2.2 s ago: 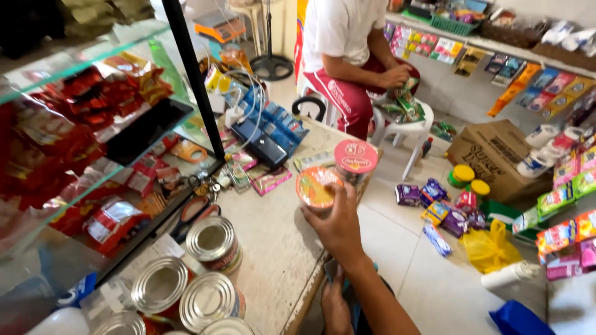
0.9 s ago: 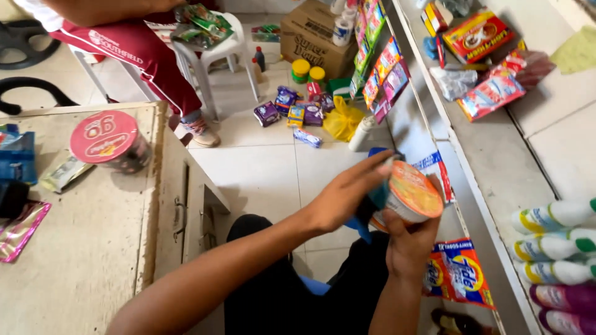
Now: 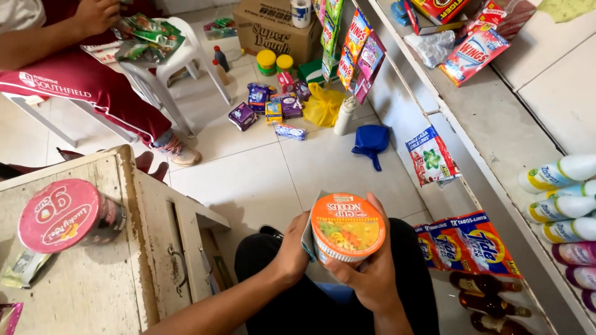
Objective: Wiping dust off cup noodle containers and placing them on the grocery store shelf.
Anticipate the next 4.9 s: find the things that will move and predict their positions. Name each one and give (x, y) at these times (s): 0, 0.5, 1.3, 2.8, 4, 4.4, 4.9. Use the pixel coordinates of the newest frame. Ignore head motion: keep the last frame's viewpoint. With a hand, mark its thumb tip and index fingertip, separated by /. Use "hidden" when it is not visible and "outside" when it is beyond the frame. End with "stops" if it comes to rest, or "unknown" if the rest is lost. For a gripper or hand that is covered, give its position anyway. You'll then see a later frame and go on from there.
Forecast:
orange-lidded cup noodles: (346, 231) (331, 232) (336, 227) (361, 219) (359, 217) (370, 214) (363, 223)
grey and blue wiping cloth: (308, 238) (294, 215) (300, 213) (316, 222) (318, 210) stops
left hand: (316, 223)/(323, 218) (310, 216)/(321, 217) (307, 222)/(313, 201) (310, 217)/(333, 220) (314, 216)/(316, 199) (328, 229)/(329, 204) (322, 226)/(330, 212)
right hand: (329, 266)/(369, 200) (311, 266)/(359, 202) (324, 261)/(348, 213) (351, 245)/(372, 209) (345, 238)/(371, 203) (361, 234)/(383, 204) (360, 242)/(371, 211)

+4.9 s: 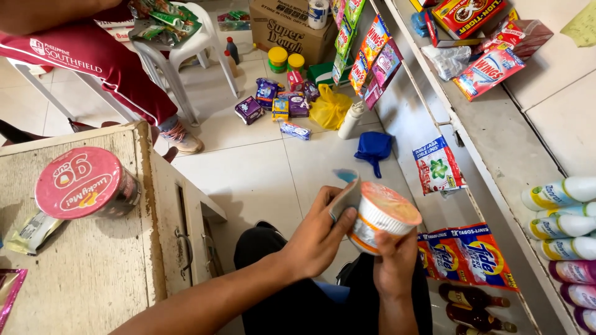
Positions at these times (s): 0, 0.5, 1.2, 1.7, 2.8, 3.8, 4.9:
left hand: (351, 213)/(357, 202) (352, 212)/(361, 213) (346, 208)/(364, 210) (354, 213)/(365, 205) (346, 204)/(367, 208) (342, 200)/(367, 209) (340, 197)/(362, 202)

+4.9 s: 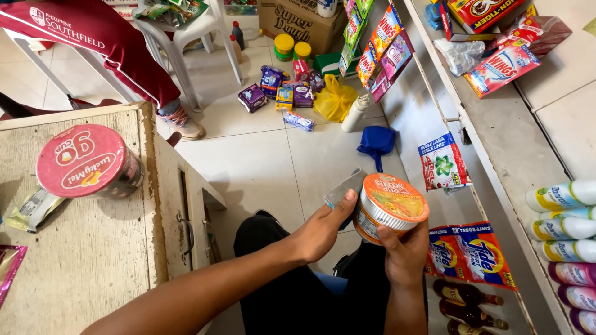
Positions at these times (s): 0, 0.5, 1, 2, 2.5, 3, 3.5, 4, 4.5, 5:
orange-lidded cup noodles: (390, 208) (390, 209) (379, 218) (389, 200) (388, 188) (390, 200) (386, 206) (387, 209) (375, 198) (313, 147)
grey and blue wiping cloth: (345, 190) (344, 190) (343, 185) (340, 189) (340, 189) (344, 194) (340, 199) (342, 193) (328, 191) (256, 141)
left hand: (349, 192)/(369, 198) (349, 191)/(367, 196) (343, 188)/(371, 206) (342, 184)/(366, 187) (343, 185)/(363, 186) (346, 188)/(371, 196) (358, 183)/(365, 196) (357, 188)/(367, 199) (347, 195)/(359, 189) (256, 158)/(284, 138)
right hand: (382, 229)/(402, 200) (382, 230)/(403, 201) (369, 247)/(390, 208) (388, 229)/(415, 203) (381, 219)/(406, 192) (390, 226)/(398, 199) (402, 223)/(401, 194) (383, 232)/(404, 201) (357, 230)/(385, 198) (303, 199)/(328, 146)

